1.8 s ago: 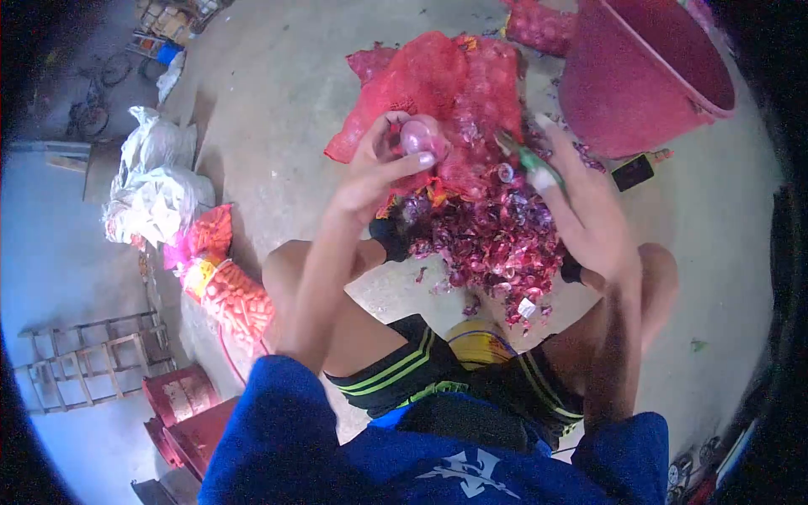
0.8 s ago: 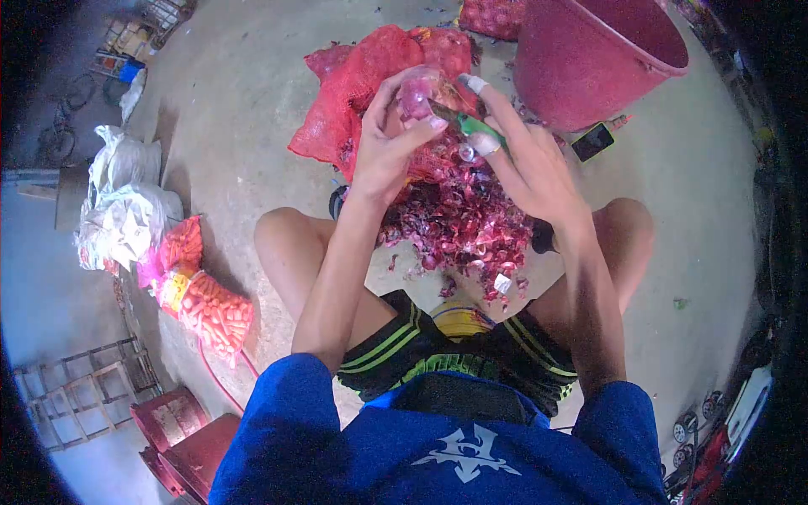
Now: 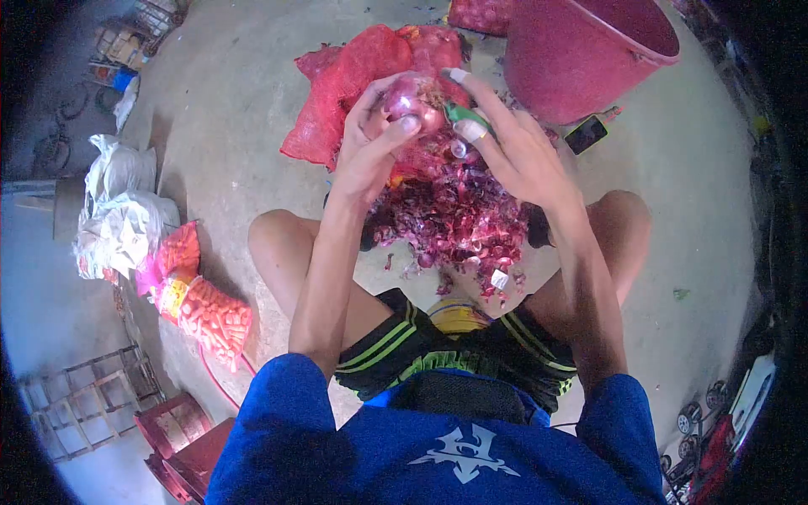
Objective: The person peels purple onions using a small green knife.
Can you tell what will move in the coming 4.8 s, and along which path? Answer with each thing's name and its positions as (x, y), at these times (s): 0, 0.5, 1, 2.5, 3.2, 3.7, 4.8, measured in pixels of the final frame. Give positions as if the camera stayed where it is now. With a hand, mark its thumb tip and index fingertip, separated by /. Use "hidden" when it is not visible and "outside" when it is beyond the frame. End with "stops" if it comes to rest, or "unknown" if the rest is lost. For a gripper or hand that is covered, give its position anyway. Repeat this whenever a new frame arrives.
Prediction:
purple onion: (414, 105) (427, 114) (424, 107) (396, 101) (384, 87) (373, 95) (388, 91)
small green-handled knife: (457, 115) (504, 89) (462, 125) (444, 125) (450, 111) (454, 103) (441, 112)
left hand: (415, 120)/(409, 78) (417, 127)/(425, 88) (415, 120)/(414, 81) (416, 123)/(374, 74) (353, 113)/(371, 65) (399, 122)/(352, 59) (409, 119)/(369, 61)
right hand: (473, 130)/(463, 67) (511, 106)/(508, 54) (476, 137)/(463, 76) (458, 134)/(445, 73) (487, 83)/(479, 46) (466, 125)/(453, 71) (460, 124)/(438, 67)

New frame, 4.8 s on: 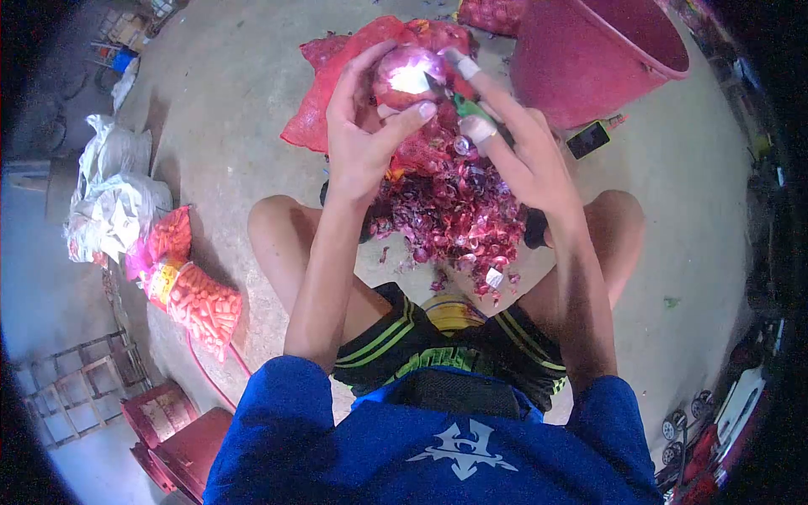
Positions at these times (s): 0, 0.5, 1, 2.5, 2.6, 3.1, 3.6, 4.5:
purple onion: (409, 80) (416, 74) (401, 78) (431, 96) (418, 92) (407, 83) (407, 86) (418, 97)
small green-handled knife: (463, 106) (478, 80) (507, 84) (491, 104) (478, 115) (473, 122) (471, 113) (486, 79)
left hand: (429, 109)/(391, 48) (424, 109)/(403, 49) (428, 105)/(388, 47) (448, 124)/(422, 67) (438, 116)/(410, 64) (426, 99)/(389, 61) (431, 109)/(390, 61) (421, 125)/(406, 55)
right hand: (481, 120)/(463, 61) (486, 101)/(469, 58) (476, 98)/(478, 62) (505, 121)/(491, 64) (500, 130)/(486, 67) (486, 143)/(479, 72) (481, 137)/(478, 67) (489, 99)/(473, 57)

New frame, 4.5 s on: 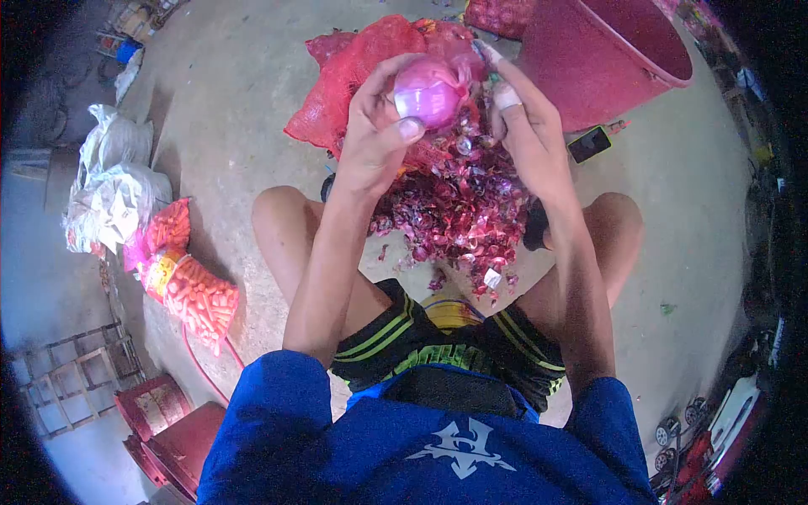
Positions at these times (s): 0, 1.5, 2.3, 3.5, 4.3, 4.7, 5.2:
purple onion: (428, 93) (417, 99) (426, 89) (410, 90) (396, 83) (401, 86) (419, 100)
small green-handled knife: (494, 80) (474, 122) hidden (472, 92) (450, 111) stops
left hand: (431, 121)/(417, 53) (433, 129)/(414, 64) (428, 106)/(413, 75) (416, 116)/(396, 61) (430, 107)/(365, 60) (431, 104)/(377, 55) (436, 127)/(397, 58)
right hand: (496, 99)/(481, 58) (489, 134)/(469, 79) (475, 96)/(456, 61) (481, 106)/(466, 64) (464, 135)/(458, 72) (467, 131)/(452, 79) (498, 93)/(490, 51)

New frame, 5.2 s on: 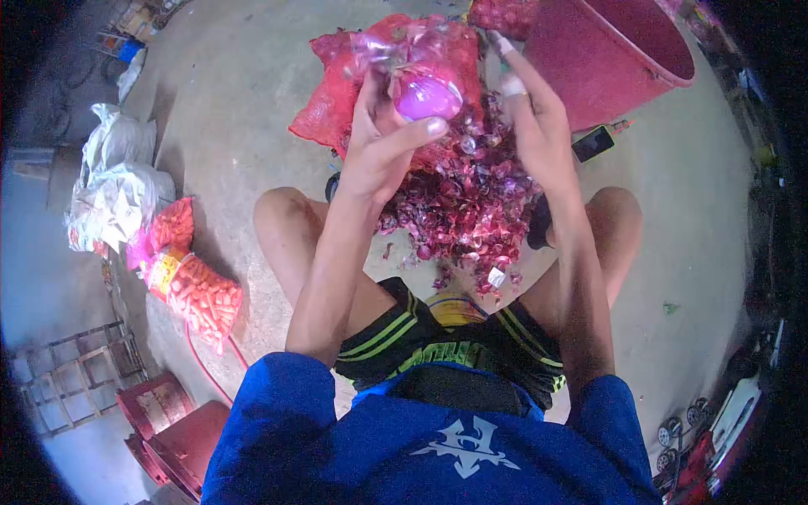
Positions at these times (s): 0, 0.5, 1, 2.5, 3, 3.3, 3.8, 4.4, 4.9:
small green-handled knife: (463, 105) (468, 109) hidden (515, 85) (465, 113) (471, 93) (465, 106) (470, 105) (464, 102)
left hand: (444, 122)/(405, 55) (438, 117)/(394, 54) (444, 124)/(400, 55) (444, 106)/(403, 52) (453, 122)/(415, 60) (449, 122)/(412, 66) (443, 113)/(400, 63) (447, 116)/(400, 68) (446, 107)/(391, 66)
right hand: (504, 90)/(496, 49) (481, 129)/(466, 70) (507, 97)/(492, 55) (514, 99)/(517, 59) (474, 129)/(475, 61) (481, 106)/(489, 56) (482, 123)/(476, 66) (482, 121)/(467, 72) (480, 123)/(472, 72)

